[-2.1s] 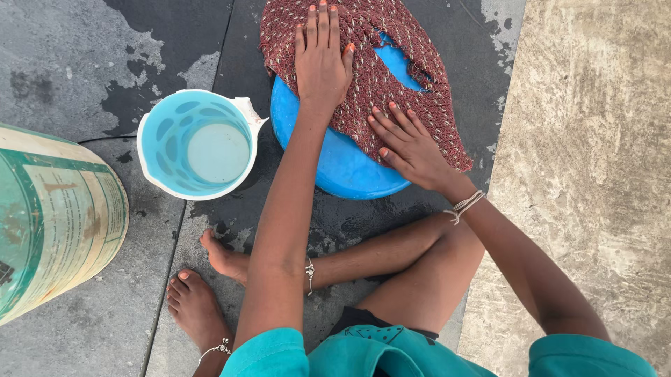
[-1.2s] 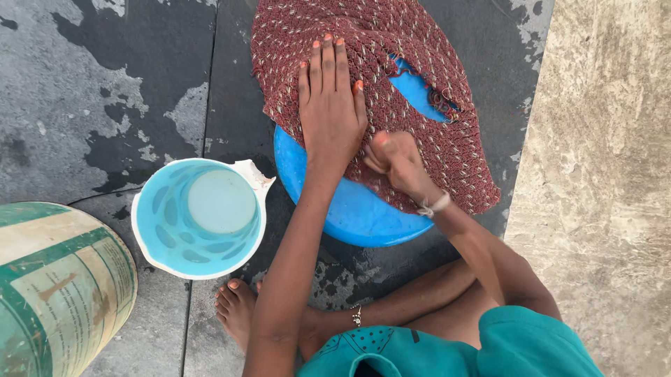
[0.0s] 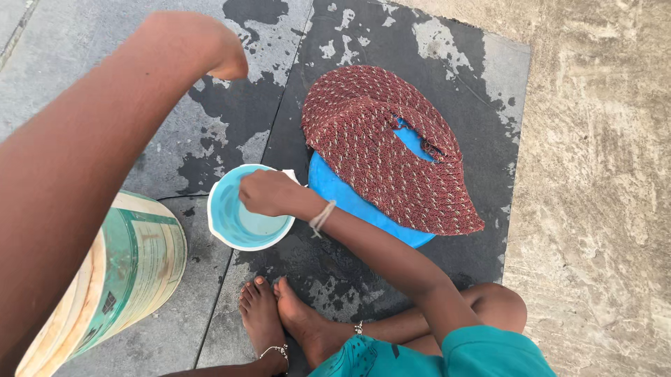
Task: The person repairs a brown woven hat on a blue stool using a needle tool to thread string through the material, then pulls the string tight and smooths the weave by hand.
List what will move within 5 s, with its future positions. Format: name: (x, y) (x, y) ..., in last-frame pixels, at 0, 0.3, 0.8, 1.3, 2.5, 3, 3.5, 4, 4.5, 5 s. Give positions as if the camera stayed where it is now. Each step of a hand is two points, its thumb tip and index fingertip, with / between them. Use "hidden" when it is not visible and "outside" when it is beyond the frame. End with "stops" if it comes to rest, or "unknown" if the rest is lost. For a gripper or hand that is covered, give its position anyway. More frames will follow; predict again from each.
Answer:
reddish-brown woven hat: (386, 147) (386, 147) (386, 147) (386, 147) (366, 137) (368, 128) (368, 132) (378, 134) stops
left hand: (233, 76)/(227, 68) (221, 118)/(216, 110) (232, 142)/(232, 138) (285, 158)/(291, 137) (294, 125)/(300, 110) (372, 121)/(351, 90) (370, 126)/(355, 94) (365, 129)/(353, 100) (382, 141)/(353, 109) (364, 95)/(325, 79)
right hand: (246, 194)/(257, 197) (248, 207)/(265, 213) (265, 224)/(268, 218) (395, 146)/(400, 170) (352, 168)/(366, 131) (401, 143)/(419, 113) (377, 178)/(390, 147) (368, 168)/(387, 133) (411, 177)/(406, 159) (382, 172)/(388, 141)

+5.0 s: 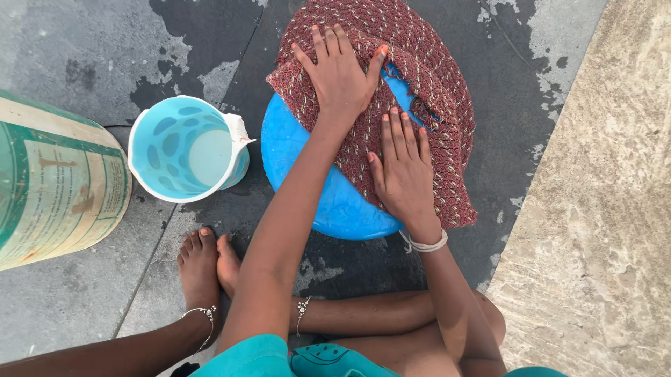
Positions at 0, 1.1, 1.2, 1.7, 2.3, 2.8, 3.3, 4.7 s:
reddish-brown woven hat: (380, 103) (379, 101) (374, 108) (378, 106) (385, 106) (374, 109) (351, 110) (401, 96)
left hand: (378, 52)/(333, 24) (358, 140)/(349, 100) (354, 74)/(333, 41) (352, 65)/(325, 36) (366, 81)/(339, 48) (353, 67)/(329, 35) (323, 83)/(308, 60) (321, 182)/(296, 151)
right hand: (372, 158)/(389, 120) (369, 160)/(385, 123) (367, 162)/(383, 125) (370, 165)/(386, 128) (374, 166)/(390, 128) (367, 171)/(380, 132) (333, 158)/(342, 117) (363, 173)/(388, 111)

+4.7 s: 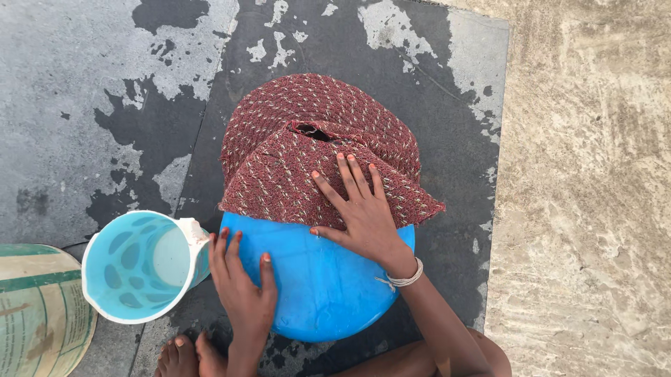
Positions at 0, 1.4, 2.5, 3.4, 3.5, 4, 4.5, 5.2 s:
reddish-brown woven hat: (323, 157) (305, 177) (311, 171) (311, 167) (311, 166) (317, 172) (317, 165) (320, 171)
left hand: (271, 251)/(240, 228) (274, 223)/(249, 200) (285, 194)/(283, 183) (165, 227)/(163, 229) (143, 217)/(129, 197) (301, 224)/(303, 216) (280, 178)/(270, 169) (306, 202)/(279, 176)
right hand: (308, 233)/(316, 171) (323, 252)/(312, 242) (334, 257)/(323, 258) (330, 245)/(322, 245) (330, 246)/(321, 245) (336, 247)/(324, 245) (356, 218)/(345, 216) (344, 202)/(352, 202)

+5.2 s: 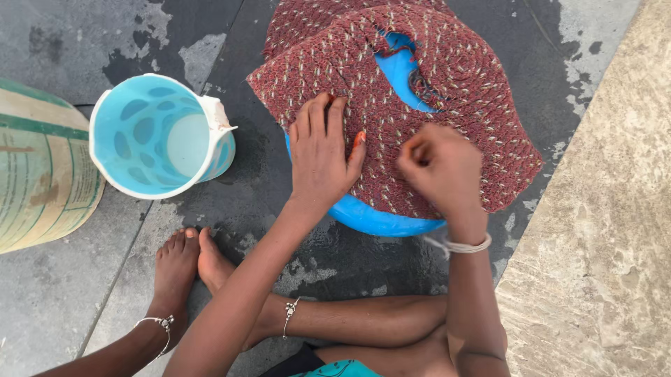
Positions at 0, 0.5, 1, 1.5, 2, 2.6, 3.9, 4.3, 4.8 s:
reddish-brown woven hat: (393, 99) (394, 96) (396, 88) (397, 84) (398, 77) (392, 83) (400, 87) stops
left hand: (365, 134)/(342, 94) (359, 132)/(339, 96) (356, 129)/(336, 94) (356, 122)/(337, 87) (201, 115)/(191, 123) (139, 31)/(41, 5) (458, 154)/(451, 136) (171, 123)/(179, 145) (163, 74)/(142, 89)
right hand: (410, 146)/(420, 148) (410, 154)/(421, 158) (366, 166)/(378, 163) (455, 110)/(469, 116) (453, 105)/(468, 108) (448, 109)/(465, 112) (438, 109)/(424, 94) (432, 105)/(434, 113) (427, 106)/(425, 117)

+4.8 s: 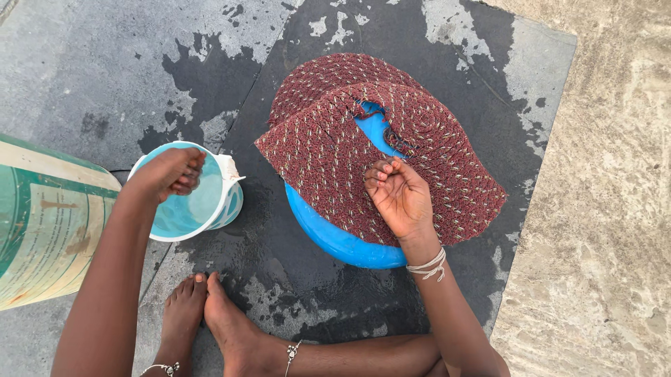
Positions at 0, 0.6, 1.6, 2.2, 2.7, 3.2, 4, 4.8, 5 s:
reddish-brown woven hat: (375, 147) (375, 147) (341, 129) (344, 134) (355, 130) (374, 128) (354, 124) (348, 121) (346, 125)
left hand: (199, 154)/(183, 165) (439, 196)/(429, 183) (322, 123)/(307, 92) (325, 130)/(308, 100) (351, 189)/(347, 126) (326, 203)/(382, 141) (369, 158)/(373, 146) (361, 148)/(363, 137) (365, 147)/(365, 143)
right hand: (397, 161)/(397, 169) (431, 164)/(420, 167) (349, 157)/(324, 157) (353, 163)/(386, 129) (346, 227)/(374, 139) (358, 217)/(381, 147) (378, 158)/(383, 150) (374, 160)/(381, 146) (369, 154)/(377, 148)

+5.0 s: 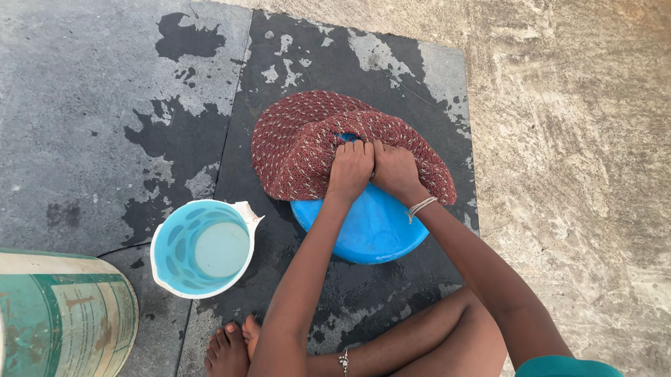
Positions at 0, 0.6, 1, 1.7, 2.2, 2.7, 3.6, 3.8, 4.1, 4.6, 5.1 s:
reddish-brown woven hat: (344, 142) (342, 143) (346, 150) (348, 147) (348, 143) (364, 153) (360, 158) (361, 154) (361, 158) (357, 157) (350, 159)
left hand: (363, 156)/(363, 153) (367, 160)/(367, 152) (366, 161)/(365, 154) (369, 158)/(368, 151) (352, 190)/(357, 160) (351, 213)/(358, 198) (351, 155)/(354, 145) (354, 167)/(355, 152) (376, 172)/(362, 159) (372, 177)/(368, 163) (376, 180)/(368, 162)
right hand: (368, 162)/(375, 155) (368, 165)/(376, 151) (376, 164)/(379, 154) (378, 162)/(378, 147) (394, 186)/(371, 157) (411, 200)/(396, 187) (404, 171)/(398, 159) (402, 168)/(397, 154) (396, 170)/(391, 155) (389, 172)/(391, 149) (417, 146)/(420, 140)

